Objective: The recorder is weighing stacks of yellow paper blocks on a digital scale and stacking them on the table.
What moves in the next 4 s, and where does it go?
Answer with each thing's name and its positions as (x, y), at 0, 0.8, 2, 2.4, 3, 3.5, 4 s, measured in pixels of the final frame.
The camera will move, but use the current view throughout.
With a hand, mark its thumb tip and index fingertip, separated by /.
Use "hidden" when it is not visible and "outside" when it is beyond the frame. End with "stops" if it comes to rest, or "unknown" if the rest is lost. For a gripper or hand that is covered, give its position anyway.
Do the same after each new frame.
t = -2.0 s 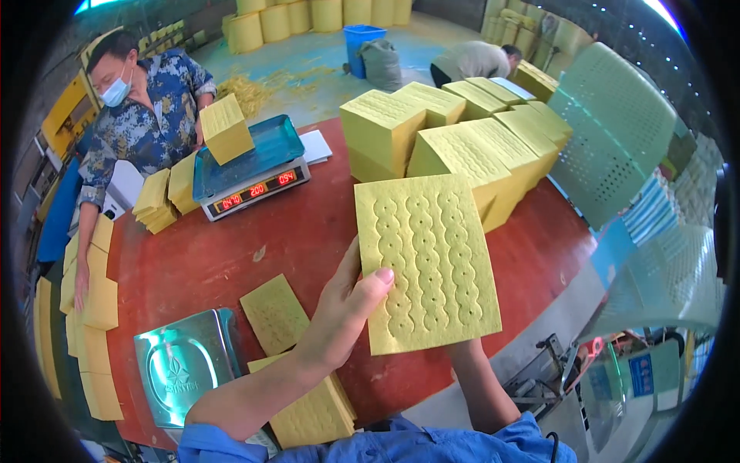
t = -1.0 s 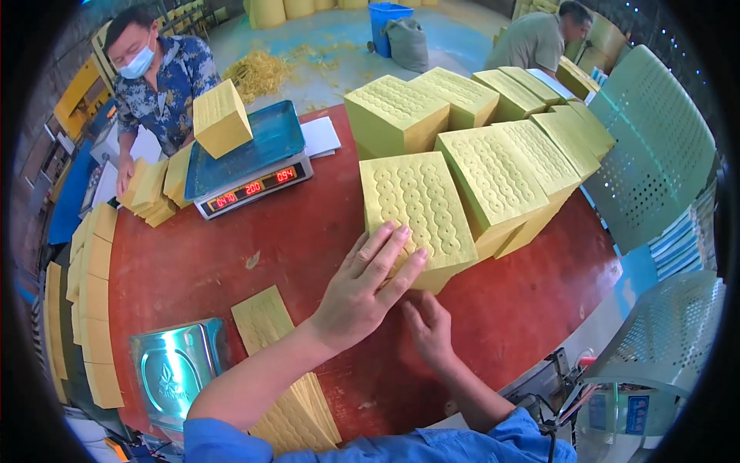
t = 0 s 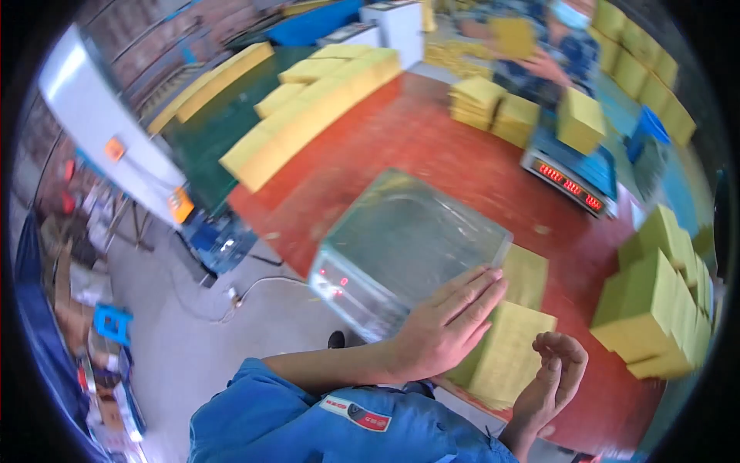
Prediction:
yellow paper block: (252, 162) (246, 156) (265, 252) (407, 215) (417, 232) stops
yellow paper block: (281, 137) (281, 137) (281, 137) (281, 137) (281, 137) (281, 137) (289, 121)
left hand: (481, 324)/(502, 282) (252, 162)/(247, 147) (238, 255)/(250, 239) (372, 226)/(401, 230) (264, 209)/(292, 207) (240, 127)/(251, 124) (281, 126)/(282, 119)
right hand: (553, 357)/(558, 337) (258, 165)/(261, 150) (274, 304)/(283, 283) (377, 256)/(398, 214) (325, 244)/(326, 205) (273, 143)/(280, 121) (293, 126)/(299, 112)

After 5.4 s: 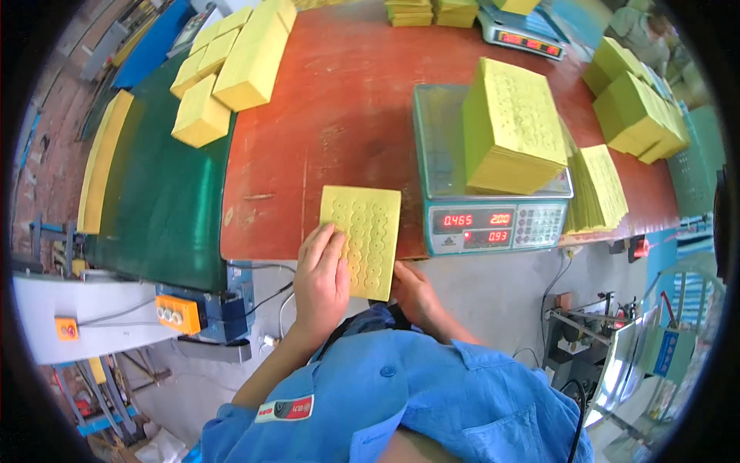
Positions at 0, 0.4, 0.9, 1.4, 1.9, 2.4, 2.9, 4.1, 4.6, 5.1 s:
yellow paper block: (512, 127) (512, 127) (512, 127) (512, 127) (512, 127) (512, 127) (512, 127) (501, 143) (510, 143) (510, 143)
yellow paper block: (360, 241) (351, 270) (313, 262) (307, 265) (486, 190) (541, 72) (543, 81) (529, 59) (543, 72) (543, 72)
left hand: (338, 262)/(340, 236) (320, 287)/(308, 257) (296, 302)/(299, 291) (284, 296)/(282, 273) (379, 84)/(406, 99) outside/(492, 16) (494, 2)/(491, 29) (445, 80)/(450, 71) (439, 200)/(440, 160) (453, 247)/(460, 195)
right hand: (396, 265)/(383, 264) (391, 284)/(376, 270) (333, 302)/(326, 280) (380, 273)/(355, 262) (539, 230)/(507, 194) (574, 108)/(549, 100) (574, 115)/(549, 120) (557, 106)/(526, 92) (580, 205)/(564, 169) (578, 263)/(563, 217)

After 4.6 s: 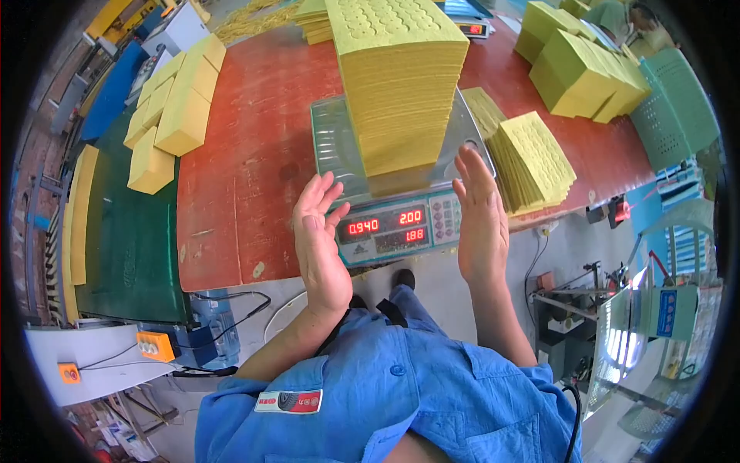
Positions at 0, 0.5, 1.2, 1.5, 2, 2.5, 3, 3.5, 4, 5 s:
thin bunch of yellow paper sheets: hidden hidden hidden hidden (382, 12) (385, 6) (412, 81) (543, 148) (538, 155) (545, 151)
left hand: (305, 216)/(318, 175) (319, 260)/(335, 206) (362, 235)/(373, 217) (375, 135)/(381, 111) (351, 76)/(354, 53) (354, 56)/(360, 48) (390, 185)/(399, 171) (484, 229)/(485, 206) (532, 204)/(510, 162) (525, 212)/(542, 193)
right hand: (490, 187)/(471, 151) (492, 255)/(474, 205) (476, 241)/(467, 208) (468, 144)/(463, 104) (451, 60)/(451, 42) (458, 44)/(459, 37) (474, 110)/(458, 94) (570, 164)/(564, 147) (562, 161)/(557, 147) (552, 177)/(547, 165)

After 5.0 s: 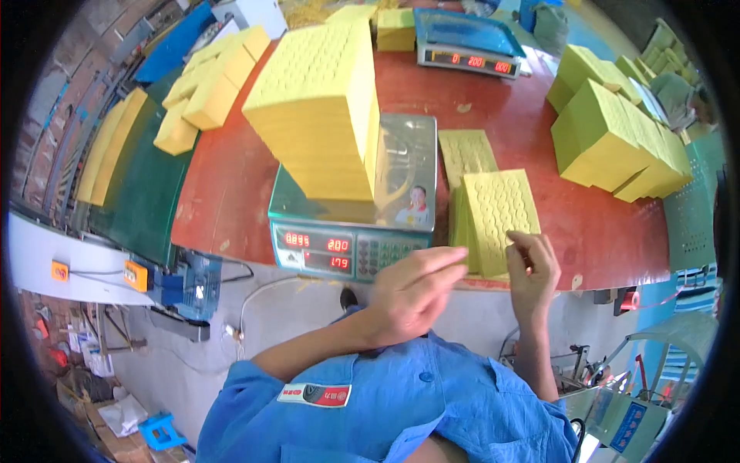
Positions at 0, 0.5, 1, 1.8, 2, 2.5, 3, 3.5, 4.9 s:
yellow paper block: (336, 168) (333, 168) (332, 188) (315, 221) (325, 225) (341, 242) (331, 234) hidden (619, 235)
yellow paper block: (314, 93) (321, 85) (329, 106) (334, 144) (342, 146) (352, 149) (347, 151) (343, 204) (601, 180)
left hand: (442, 279)/(463, 267) (244, 146)/(268, 124) unknown
right hand: (515, 250)/(513, 236) (383, 188)/(393, 153) (374, 162)/(393, 130) (380, 214)/(395, 186) (384, 215)/(399, 185) (399, 269)/(399, 251) (397, 258)/(392, 241) (376, 270)/(362, 254) (617, 248)/(607, 216)

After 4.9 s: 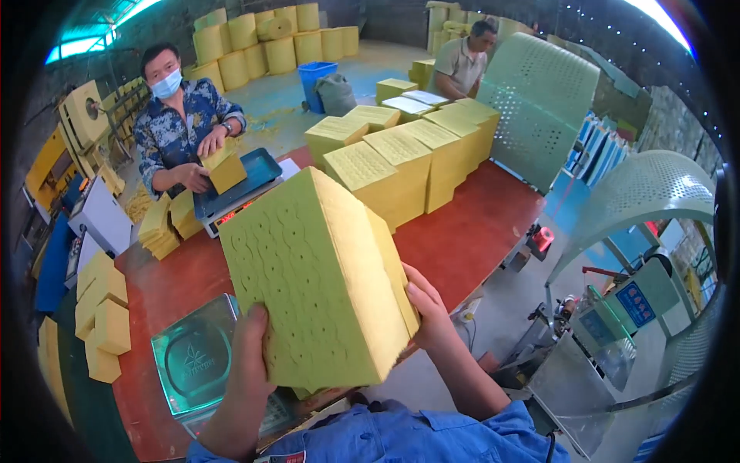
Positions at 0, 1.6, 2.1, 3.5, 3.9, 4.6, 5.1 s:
yellow paper block: (387, 284) (334, 259) (336, 247) (328, 233) stops
yellow paper block: (310, 278) (312, 212) (313, 202) stops
left hand: (251, 307)/(274, 280) (291, 220)/(277, 210) (319, 241)/(307, 196) (264, 421)/(230, 404) outside (101, 402)/(93, 392) (98, 365)/(92, 359)
right hand: (405, 286)/(388, 264) (346, 288)/(342, 287) (340, 268)/(339, 270) (287, 376)/(273, 367) (189, 444)/(178, 440) (97, 389)/(92, 384) (100, 336)/(96, 328)

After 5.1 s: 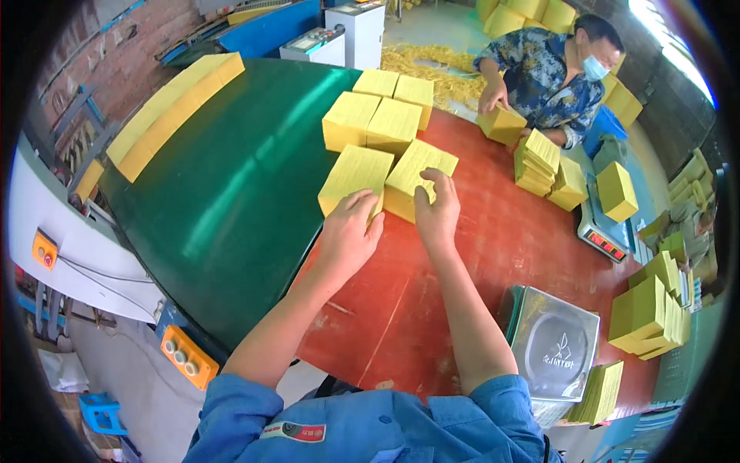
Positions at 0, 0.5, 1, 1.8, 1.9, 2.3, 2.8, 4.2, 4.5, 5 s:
yellow paper block: (419, 179) (419, 173) (434, 220) (432, 372) (430, 380) (404, 426) (569, 377) (568, 355) stops
left hand: (377, 215)/(374, 198) (406, 185)/(404, 179) (418, 242)/(417, 231) (433, 396)/(449, 366) (430, 404)/(447, 375) (409, 452)/(423, 427) (522, 394)/(533, 371) (404, 322)/(424, 291) (361, 238)/(375, 214) (377, 179)/(374, 159)
right hand: (420, 188)/(424, 175) (412, 182)/(417, 172) (426, 234)/(430, 225) (444, 427)/(446, 420) (433, 426)/(431, 417) (434, 450)/(426, 429) (579, 439)/(598, 404) (447, 327)/(458, 293) (402, 258)/(408, 225) (386, 167)/(387, 148)

